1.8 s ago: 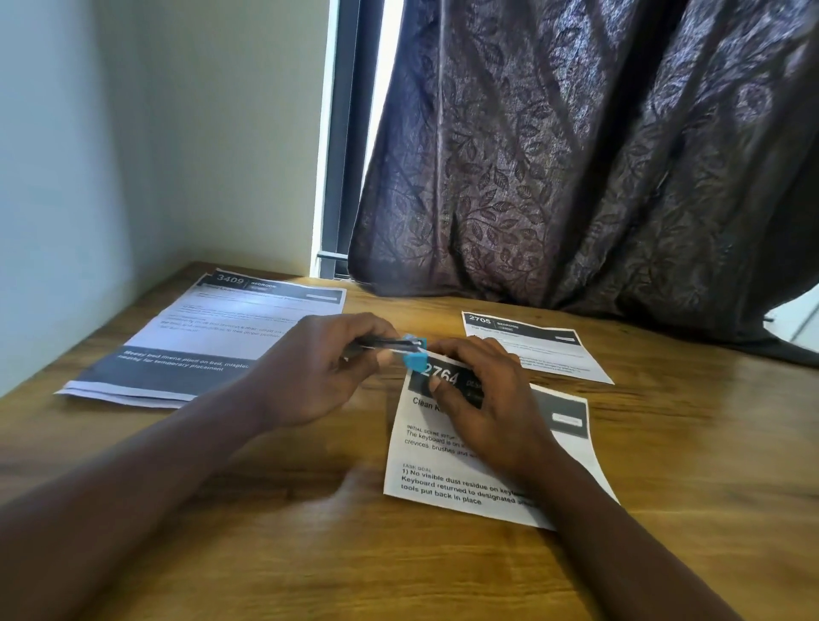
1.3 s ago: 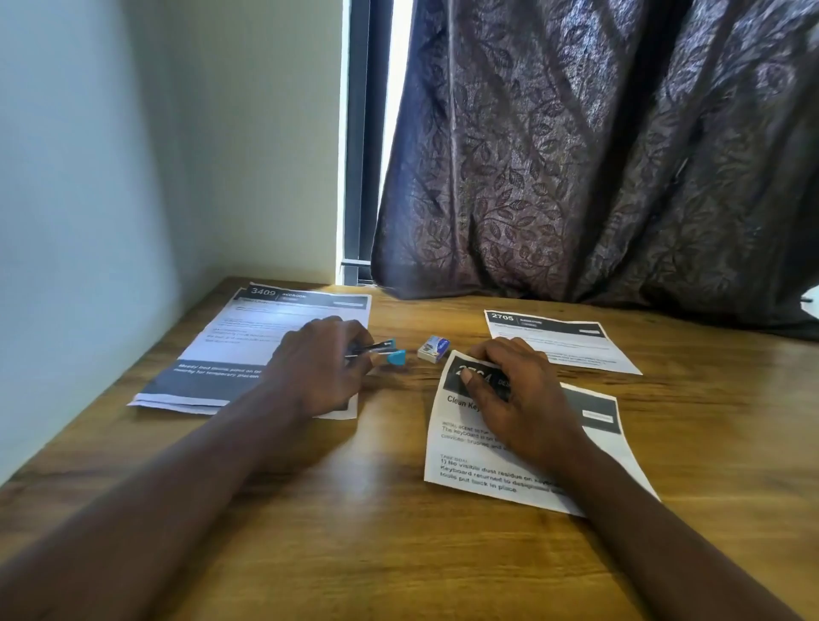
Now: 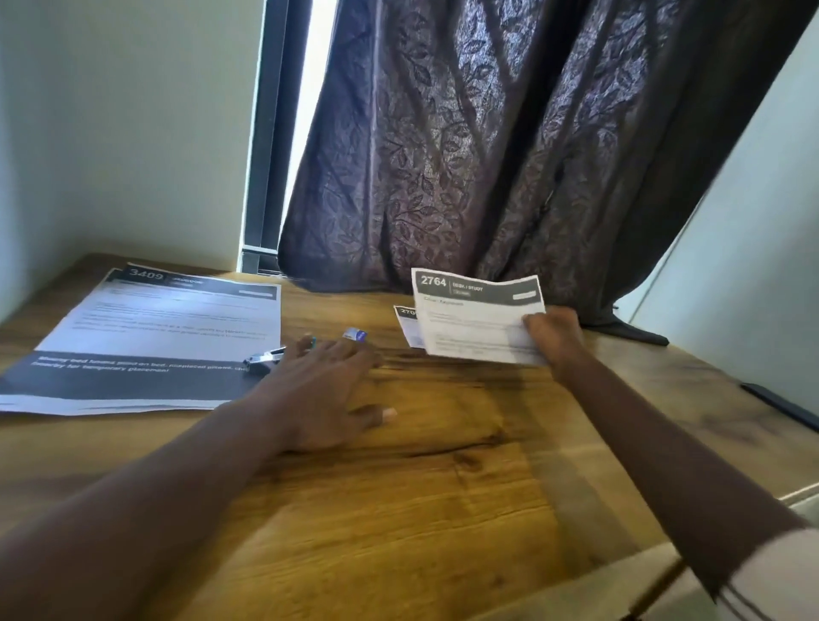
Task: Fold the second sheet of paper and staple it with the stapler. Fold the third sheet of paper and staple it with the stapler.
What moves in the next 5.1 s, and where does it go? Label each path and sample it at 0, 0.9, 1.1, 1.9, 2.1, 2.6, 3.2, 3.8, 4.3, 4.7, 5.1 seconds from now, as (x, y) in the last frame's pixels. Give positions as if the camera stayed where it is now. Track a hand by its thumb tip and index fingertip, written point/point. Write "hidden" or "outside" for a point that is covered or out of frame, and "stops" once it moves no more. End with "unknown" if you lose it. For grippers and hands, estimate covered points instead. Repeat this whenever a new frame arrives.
silver and blue stapler: (274, 357) (274, 357) (274, 357) (274, 357) (274, 357) (274, 357) (274, 357) (308, 357) (309, 356) (314, 354) (321, 353)
printed sheet numbered 2764: (479, 318) (450, 333) (447, 333) (458, 332) (459, 332) (477, 335) stops
printed sheet numbered 3409: (160, 333) (160, 333) (160, 333) (160, 333) (160, 333) (160, 333) (160, 333) (227, 339) (222, 335) (225, 330) (228, 282)
left hand: (395, 407)/(384, 350) (400, 410)/(395, 375) (401, 412)/(395, 374) (401, 411)/(395, 374) (401, 414)/(395, 374) (290, 293)/(250, 287) (183, 328)/(129, 296) (156, 307)/(119, 288) (148, 264)/(106, 233) (152, 271)/(123, 251) (147, 229)/(146, 195)
right hand: (525, 316)/(522, 317) (486, 320)/(507, 327) (482, 323)/(513, 331) (408, 333)/(428, 322) (412, 327)/(432, 322) (304, 376)/(299, 330) (317, 377)/(306, 349) (323, 376)/(307, 351) stops

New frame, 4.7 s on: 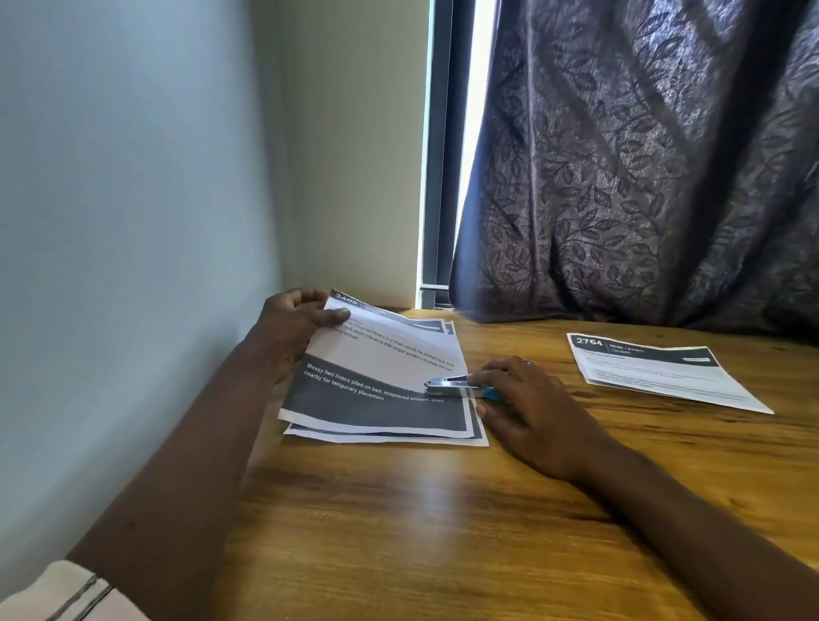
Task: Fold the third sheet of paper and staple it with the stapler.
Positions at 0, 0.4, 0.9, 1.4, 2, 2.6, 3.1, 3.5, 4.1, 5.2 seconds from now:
printed sheet numbered 3409: (386, 364) (385, 325) (411, 209) (532, 267) (539, 275) (529, 347) (540, 396) (538, 405) (580, 467) (588, 477)
left hand: (348, 315)/(332, 300) (343, 283)/(342, 258) (321, 226)/(308, 202) (421, 290)/(417, 266) (431, 297)/(417, 277) (443, 338)/(424, 293) (451, 338)/(459, 326) (455, 347)/(461, 331) (506, 410)/(514, 391) (615, 520)/(542, 432)
right hand: (480, 406)/(468, 381) (481, 406)/(467, 380) (513, 357)/(510, 324) (586, 310)/(548, 310) (578, 327)/(574, 310) (567, 338)/(594, 282) (561, 350)/(562, 311) (563, 349)/(561, 334) (613, 402)/(596, 399) (604, 408)/(605, 400)

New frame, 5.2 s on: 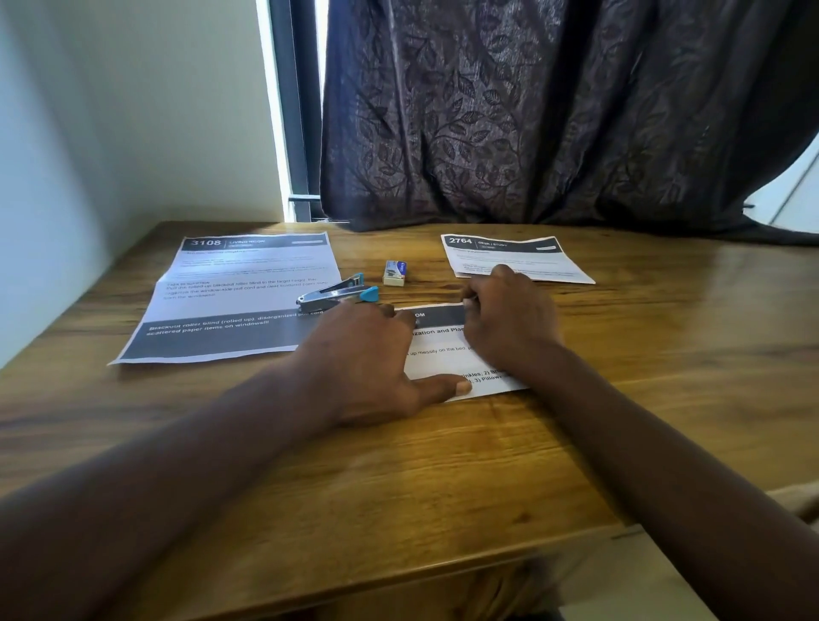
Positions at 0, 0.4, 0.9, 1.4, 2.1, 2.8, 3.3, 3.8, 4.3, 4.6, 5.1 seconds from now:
silver and blue stapler: (338, 296) (338, 296) (338, 296) (338, 296) (335, 291) (332, 288) (332, 280) (341, 292) stops
printed sheet numbered 3409: (442, 351) (445, 348) (434, 357) (443, 355) (463, 360) (470, 358) (469, 355) (470, 352) (472, 350) (471, 348) (463, 344)
left hand: (468, 384)/(411, 324) (469, 386)/(416, 323) (465, 384)/(416, 328) (399, 304)/(383, 269) (374, 307)/(380, 290) (343, 294)/(335, 278) (338, 281)/(349, 277) (344, 296)/(358, 284) stops
right hand: (466, 295)/(468, 289) (455, 303)/(469, 279) (408, 293)/(431, 288) (403, 299)/(427, 301) (389, 294)/(385, 288) (385, 304)/(389, 305) (394, 294)/(392, 292) (393, 290)/(394, 288) (393, 290)/(395, 285) (390, 292)/(393, 287) (377, 304)/(385, 276)

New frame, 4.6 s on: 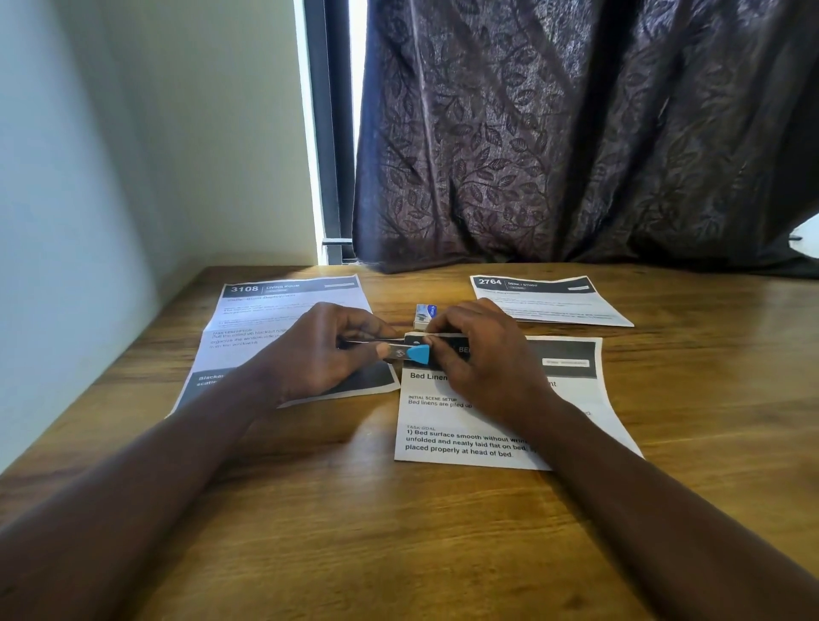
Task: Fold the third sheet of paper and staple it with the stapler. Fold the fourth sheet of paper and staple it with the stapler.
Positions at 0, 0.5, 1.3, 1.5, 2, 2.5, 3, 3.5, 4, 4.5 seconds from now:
silver and blue stapler: (386, 344) (383, 343) (373, 333) (360, 319) (405, 347) stops
printed sheet numbered 3409: (508, 399) (501, 395) (501, 397) (502, 398) (501, 398) (481, 360) (540, 260) (531, 293) (541, 301) (558, 300)
left hand: (385, 346)/(397, 338) (382, 341)/(395, 336) (377, 337)/(390, 323) (362, 324)/(372, 310) (395, 326)/(383, 306) (387, 321)/(389, 320) (461, 249)/(466, 252) (479, 270)/(477, 277) (493, 268)/(481, 277) (369, 295)/(364, 283)
right hand: (424, 340)/(427, 335) (412, 354)/(419, 324) (419, 353)/(411, 314) (438, 341)/(421, 330) (432, 331)/(423, 325) (530, 274)/(524, 264) (594, 329)/(595, 317) (595, 328)/(625, 294) (597, 326)/(618, 300) (509, 330)/(510, 285)

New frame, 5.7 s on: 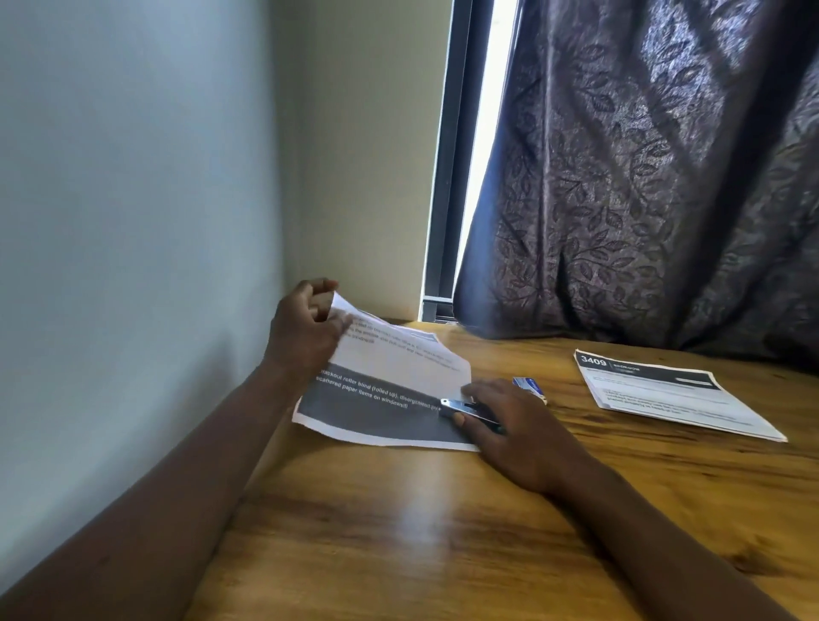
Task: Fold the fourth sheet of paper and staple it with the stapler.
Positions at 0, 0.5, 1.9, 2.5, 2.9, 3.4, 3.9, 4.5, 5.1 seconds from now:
silver and blue stapler: (471, 411) (493, 414) stops
printed sheet numbered 3108: (389, 378) (400, 275) (473, 380) (475, 416) (483, 429) (488, 465) (475, 486) stops
left hand: (350, 314)/(337, 285) (344, 225)/(342, 199) (424, 350)/(419, 316) (425, 350)/(431, 337) (429, 365)/(440, 351) (424, 404)/(441, 401) (423, 411)/(442, 412) (429, 410)/(467, 396) (431, 406)/(461, 400)
right hand: (457, 411)/(459, 385) (489, 375)/(492, 337) (534, 355)/(555, 312) (540, 364)/(539, 333) (542, 363)/(534, 355) (540, 390)/(528, 393) (525, 418)/(517, 424) (511, 422)/(486, 410) (469, 440)/(465, 424)

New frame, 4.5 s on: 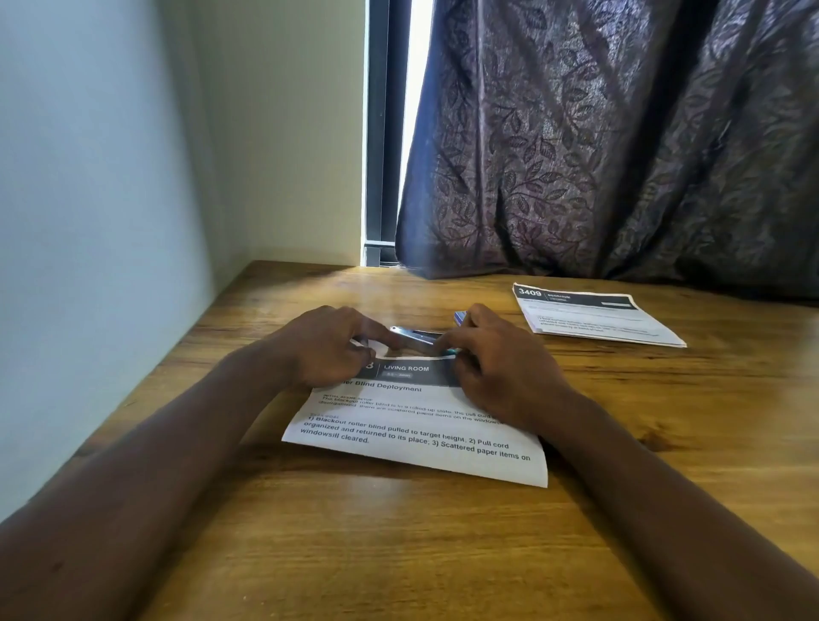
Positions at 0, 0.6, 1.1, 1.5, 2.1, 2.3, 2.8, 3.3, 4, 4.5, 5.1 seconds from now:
printed sheet numbered 3108: (422, 417) (422, 416) (405, 406) (411, 405) (414, 405) (414, 406) (430, 409) (414, 404) (406, 401) (405, 400) (442, 404)
left hand: (372, 350)/(409, 334) (374, 346)/(403, 338) (373, 349)/(394, 335) (458, 304)/(435, 279) (435, 309)/(429, 307) (428, 308)/(432, 314) (418, 296)/(444, 336) (414, 305)/(440, 342) (391, 363)/(377, 334) (384, 341)/(380, 327) (420, 335)/(415, 323)
right hand: (452, 352)/(428, 344) (411, 373)/(406, 358) (383, 405)/(387, 359) (406, 397)/(397, 401) (401, 397)/(392, 378) (367, 404)/(379, 348) (479, 388)/(473, 370) (428, 379)/(450, 358) (430, 374)/(454, 341) (433, 372)/(453, 328) (421, 332)/(412, 318)

